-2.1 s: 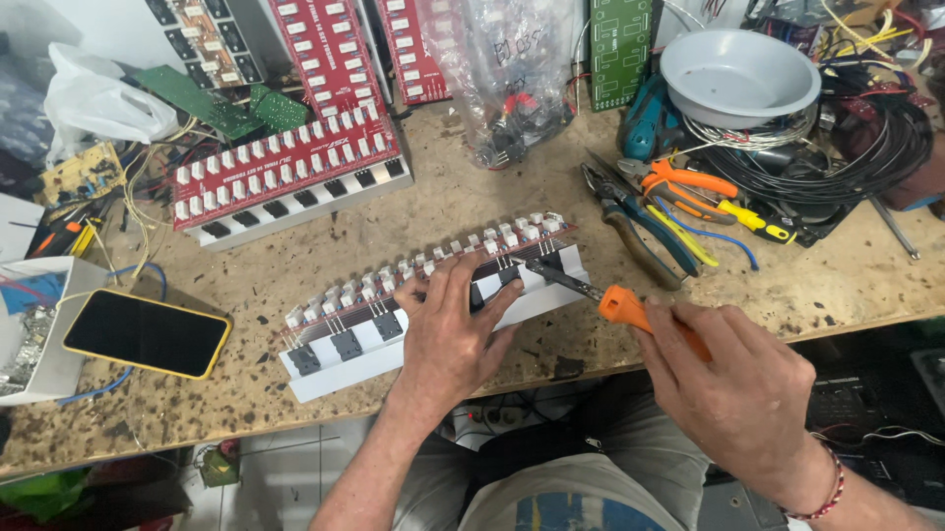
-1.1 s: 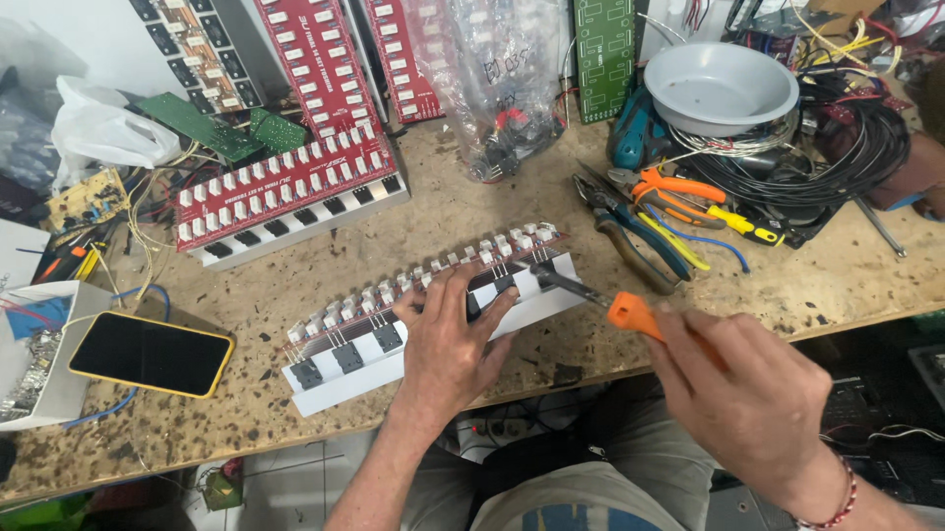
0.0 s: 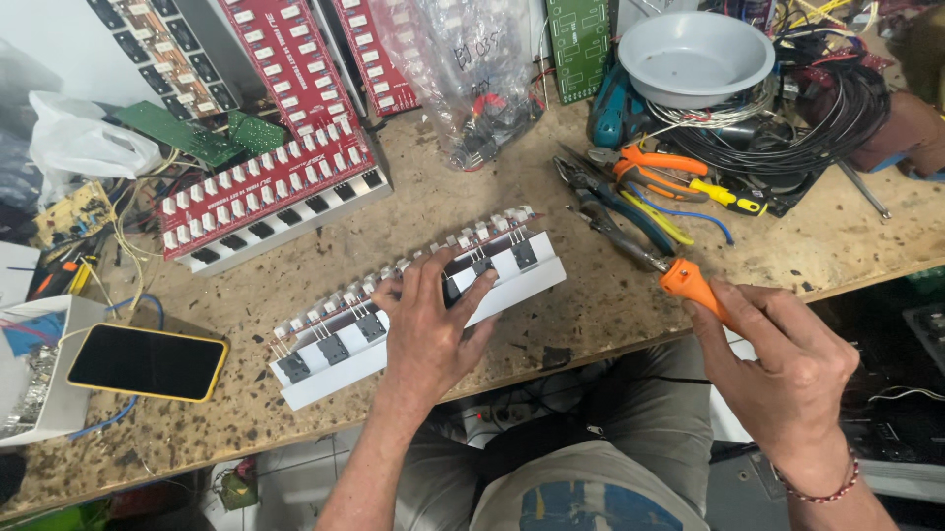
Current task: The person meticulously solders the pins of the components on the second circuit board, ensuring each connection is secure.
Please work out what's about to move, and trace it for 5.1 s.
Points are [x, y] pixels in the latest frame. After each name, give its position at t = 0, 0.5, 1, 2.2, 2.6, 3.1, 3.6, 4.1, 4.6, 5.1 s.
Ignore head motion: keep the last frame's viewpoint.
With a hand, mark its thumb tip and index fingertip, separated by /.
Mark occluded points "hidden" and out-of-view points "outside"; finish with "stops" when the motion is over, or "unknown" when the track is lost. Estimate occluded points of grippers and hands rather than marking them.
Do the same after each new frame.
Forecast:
orange-handled soldering iron: [684, 279] [677, 279] [642, 290] [584, 286] stops
right hand: [707, 297]/[715, 285] [700, 297]/[708, 285] [662, 306]/[672, 292] [610, 300]/[614, 288] stops

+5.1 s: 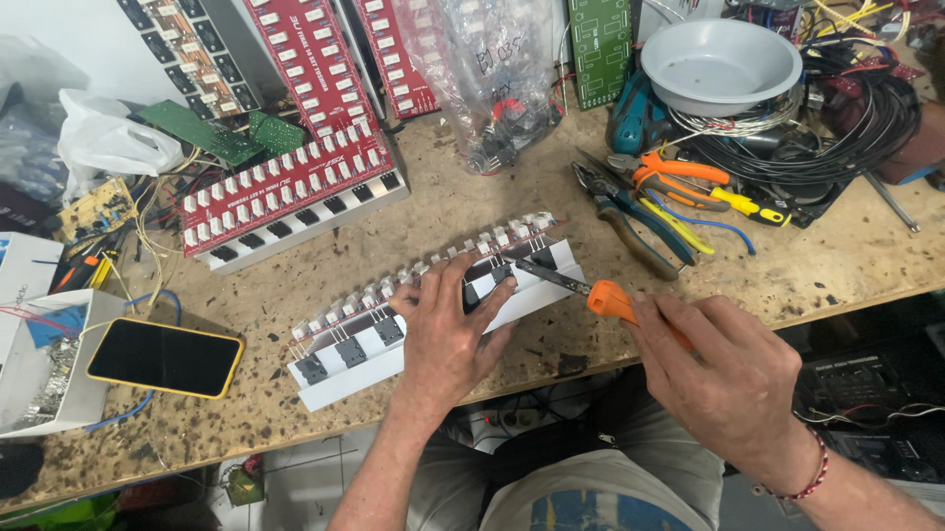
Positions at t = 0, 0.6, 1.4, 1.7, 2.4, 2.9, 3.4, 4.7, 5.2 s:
orange-handled soldering iron: [608, 299] [686, 283] [699, 285] [698, 286] [683, 289] [659, 284] stops
left hand: [511, 324]/[509, 282] [510, 323]/[508, 279] [511, 321]/[505, 278] [511, 312]/[501, 273] [513, 319]/[547, 270] stops
right hand: [637, 311]/[638, 304] [712, 299]/[723, 296] [718, 301]/[731, 294] [716, 306]/[731, 293] [706, 304]/[716, 293] [681, 297]/[691, 290] [677, 295]/[678, 284] stops

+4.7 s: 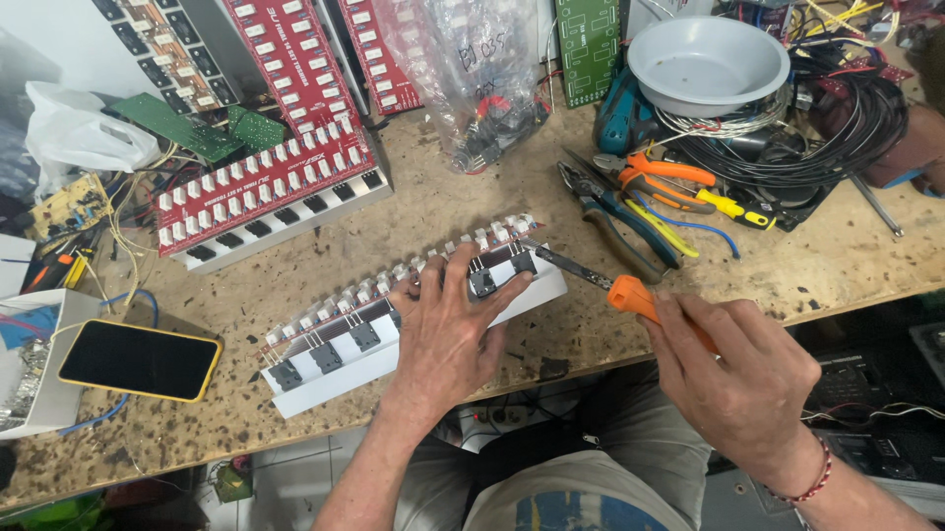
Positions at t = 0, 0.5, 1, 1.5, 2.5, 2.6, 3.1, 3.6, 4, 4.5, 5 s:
orange-handled soldering iron: [629, 295] [630, 295] [630, 295] [647, 299] [578, 247] [579, 248] [607, 243] [672, 232] [647, 243] [630, 289] [604, 298]
red circuit board with transistors on an aluminium heatsink: [412, 316] [412, 316] [412, 316] [412, 316] [406, 315] [409, 311] [408, 318] [454, 299] stops
left hand: [496, 328]/[524, 277] [496, 329]/[522, 274] [496, 330]/[522, 275] [494, 330]/[522, 276] [484, 326]/[516, 266] [479, 332]/[505, 264] [414, 351]/[398, 292] [452, 333]/[447, 274] [473, 341]/[478, 290] [455, 342]/[507, 286] [469, 342]/[502, 284]
right hand: [649, 308]/[655, 297] [648, 311]/[658, 298] [651, 311]/[656, 299] [660, 318]/[678, 305] [554, 271]/[567, 277] [549, 269]/[563, 281] [554, 268]/[573, 289] [602, 258]/[622, 281] [629, 270]/[667, 300] [656, 311]/[651, 276] [644, 313]/[630, 290]

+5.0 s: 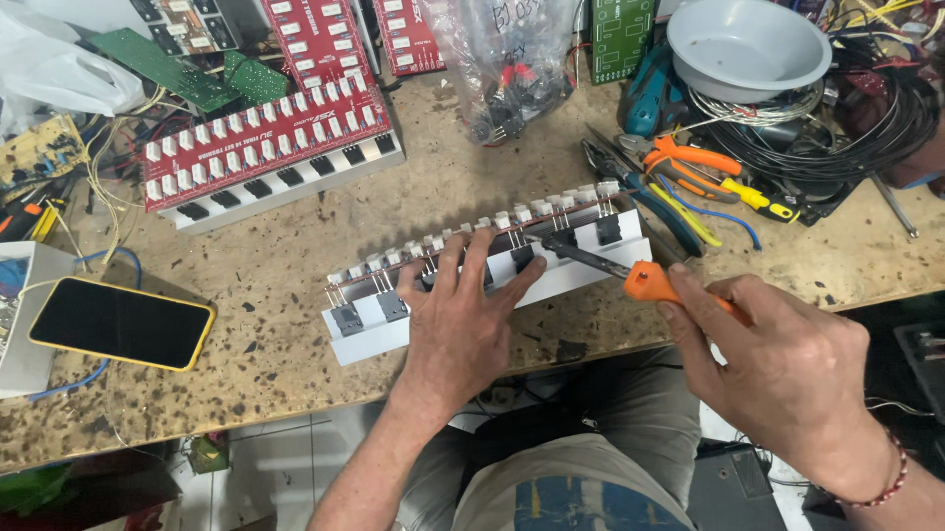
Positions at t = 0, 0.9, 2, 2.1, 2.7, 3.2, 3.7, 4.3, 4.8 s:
right hand: [688, 299]/[678, 275] [671, 301]/[672, 284] [672, 306]/[675, 287] stops

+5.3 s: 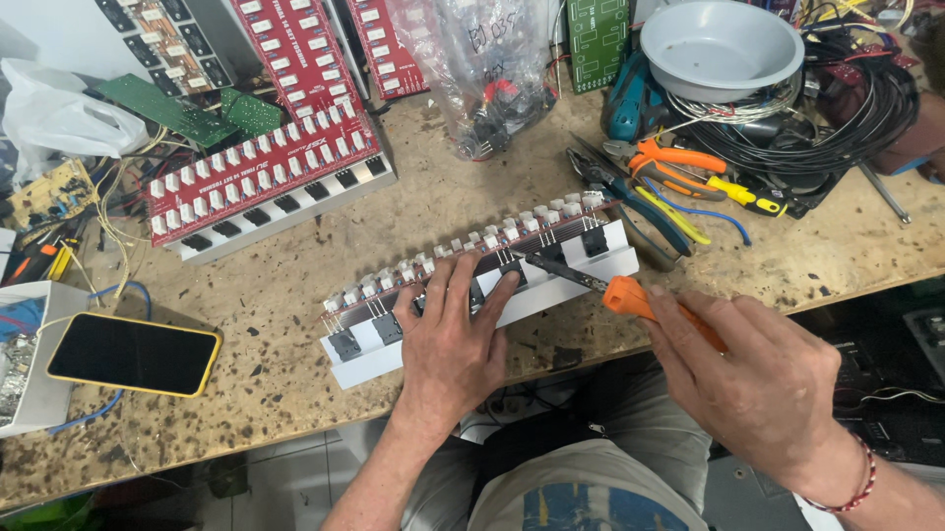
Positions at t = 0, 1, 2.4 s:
orange-handled soldering iron: [623, 296] [622, 304] [683, 291]
right hand: [653, 313]/[653, 295] [650, 321]/[653, 306] [712, 311]/[721, 299]

